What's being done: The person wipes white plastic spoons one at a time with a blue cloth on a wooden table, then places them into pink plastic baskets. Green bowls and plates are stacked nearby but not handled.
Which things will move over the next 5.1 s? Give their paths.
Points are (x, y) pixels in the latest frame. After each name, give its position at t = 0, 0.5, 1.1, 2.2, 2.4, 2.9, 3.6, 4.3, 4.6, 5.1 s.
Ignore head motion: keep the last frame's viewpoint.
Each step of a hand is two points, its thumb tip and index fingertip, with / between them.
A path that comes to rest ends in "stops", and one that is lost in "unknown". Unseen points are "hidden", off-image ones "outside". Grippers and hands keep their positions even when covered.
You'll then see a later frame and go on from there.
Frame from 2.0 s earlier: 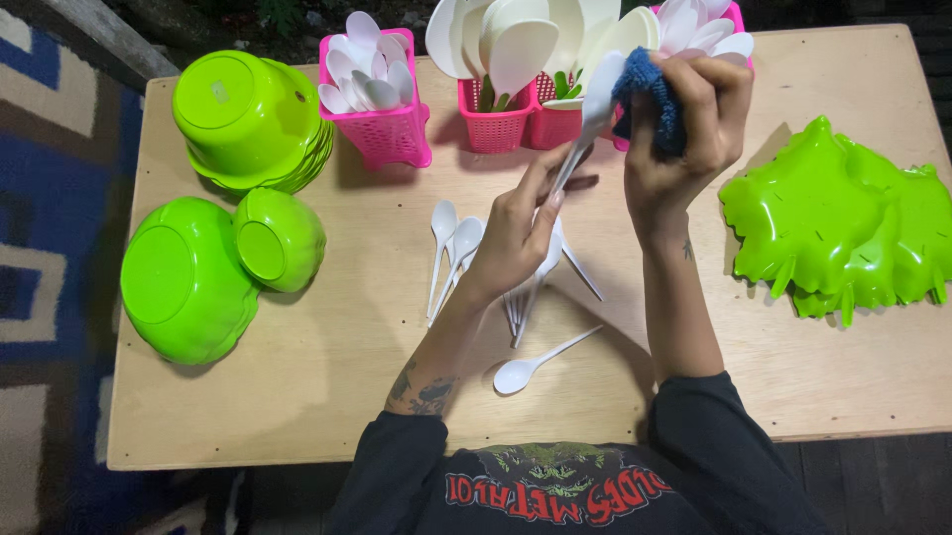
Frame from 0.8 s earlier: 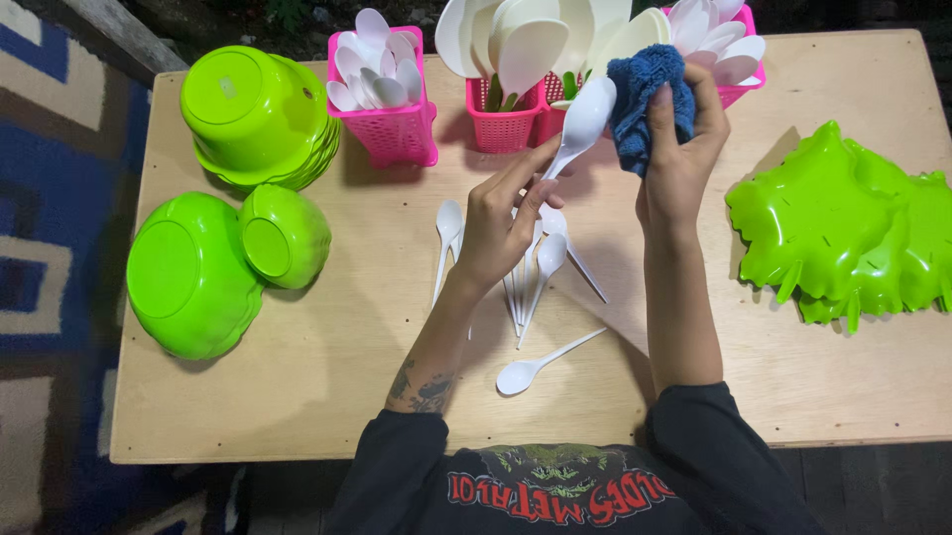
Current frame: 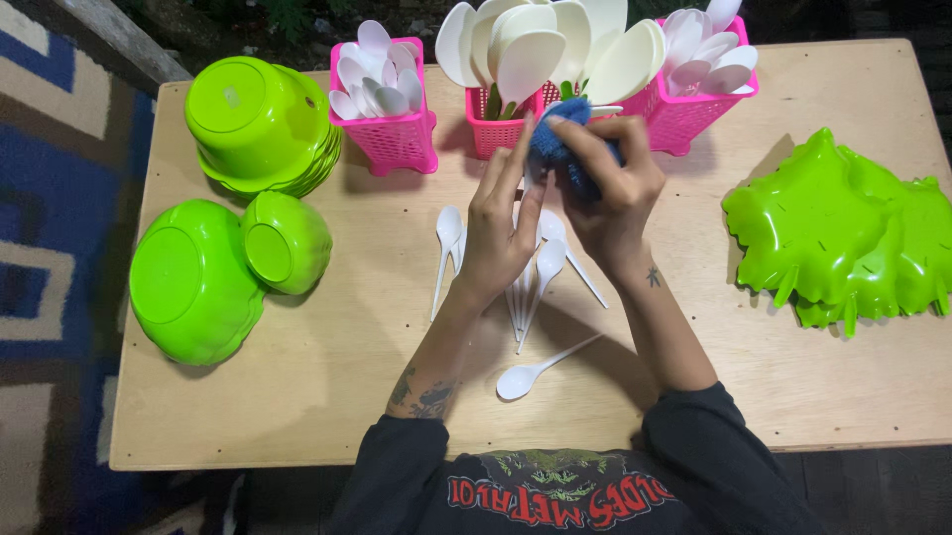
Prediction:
blue cloth: (567, 144) (536, 185) (544, 181) (529, 190) (560, 161) (541, 203) (543, 212) (527, 214) (526, 225) (555, 223)
white plastic spoon: (533, 175) (518, 156) (526, 161) (513, 198) (530, 207) (517, 181) (518, 185) (502, 192) (494, 197) (530, 204)
left hand: (534, 185)/(527, 115) (528, 200)/(528, 120) (526, 206)/(528, 120) (465, 184)/(520, 122) (504, 180)/(547, 132) (508, 199)/(520, 130) (525, 182)/(532, 128) (481, 170)/(511, 157) (470, 166)/(498, 156) (525, 185)/(552, 170)
right hand: (552, 159)/(556, 115) (533, 203)/(528, 166) (538, 194)/(541, 158) (519, 204)/(521, 173) (546, 165)/(561, 140) (537, 193)/(534, 176) (518, 216)/(544, 181) (513, 229)/(534, 188) (510, 241)/(528, 205) (528, 239)/(551, 203)

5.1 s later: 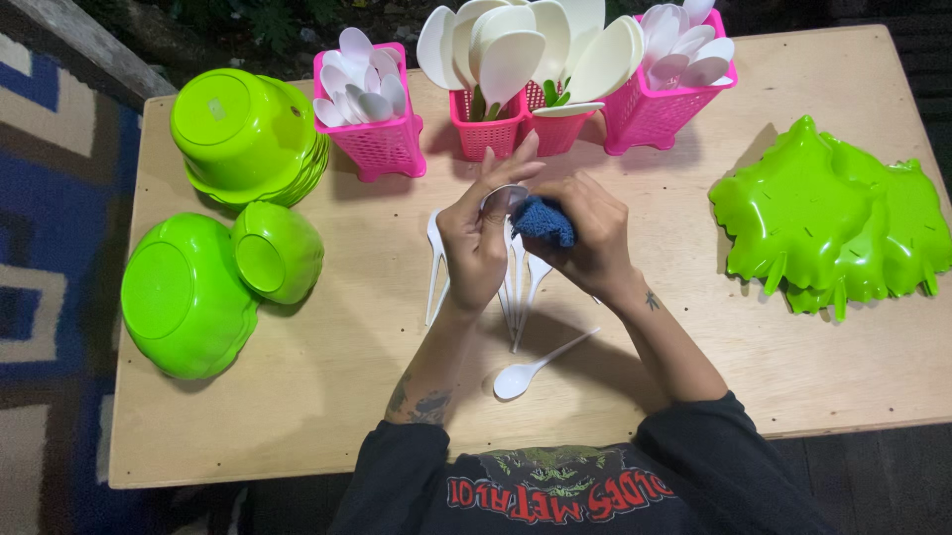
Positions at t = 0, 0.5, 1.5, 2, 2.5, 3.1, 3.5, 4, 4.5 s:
blue cloth: (543, 221) (563, 241) (590, 183) (606, 174) (606, 174) (606, 174) (606, 174) (591, 171) (592, 143)
white plastic spoon: (513, 204) (506, 211) (544, 208) (723, 94) hidden hidden hidden hidden hidden
white plastic spoon: (451, 272) (451, 272) (451, 272) (451, 272) (451, 272) (451, 272) (456, 269) (455, 261) (478, 218)
left hand: (506, 185)/(533, 169) (472, 179)/(487, 159) (527, 186)/(542, 144) (580, 203)/(581, 159) (548, 222)/(550, 201) (485, 216)/(485, 204) (461, 233)/(448, 236) (460, 259)/(450, 259) (482, 224)/(477, 214)
right hand: (514, 238)/(535, 201) (551, 261)/(552, 226) (580, 229)/(579, 191) (800, 81)/(796, 80) (720, 54)/(726, 67) (689, 75)/(718, 87) (680, 95)/(690, 92) (587, 203)/(583, 165) (602, 174)/(596, 139)

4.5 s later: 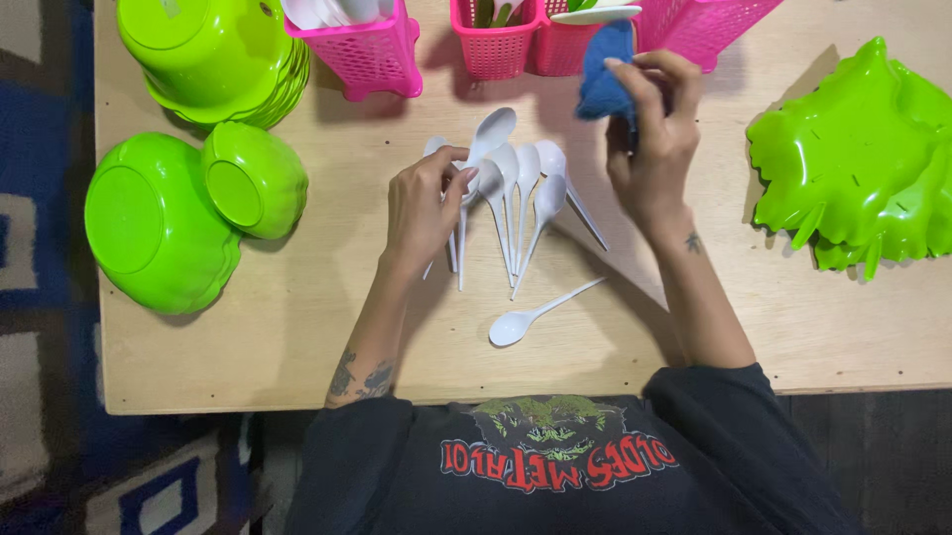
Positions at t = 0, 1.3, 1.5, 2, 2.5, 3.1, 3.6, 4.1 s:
blue cloth: (607, 77) (577, 150) (609, 113) (590, 103) (607, 76) (632, 68) (582, 81) (610, 101)
white plastic spoon: (473, 160) (529, 157) (516, 140) (535, 124) (546, 120) (535, 124) (530, 133) (542, 136)
left hand: (472, 173)/(468, 160) (522, 167)/(514, 162) (507, 156)/(503, 153) (526, 145)/(536, 115) (533, 150)/(544, 120) (521, 149)/(533, 118) (515, 157)/(530, 131) (528, 161)/(543, 129)
right hand: (616, 118)/(612, 72) (568, 144)/(559, 116) (604, 102)/(590, 66) (581, 110)/(584, 68) (600, 81)/(614, 41) (641, 46)/(652, 26) (551, 98)/(545, 56) (605, 73)/(603, 53)

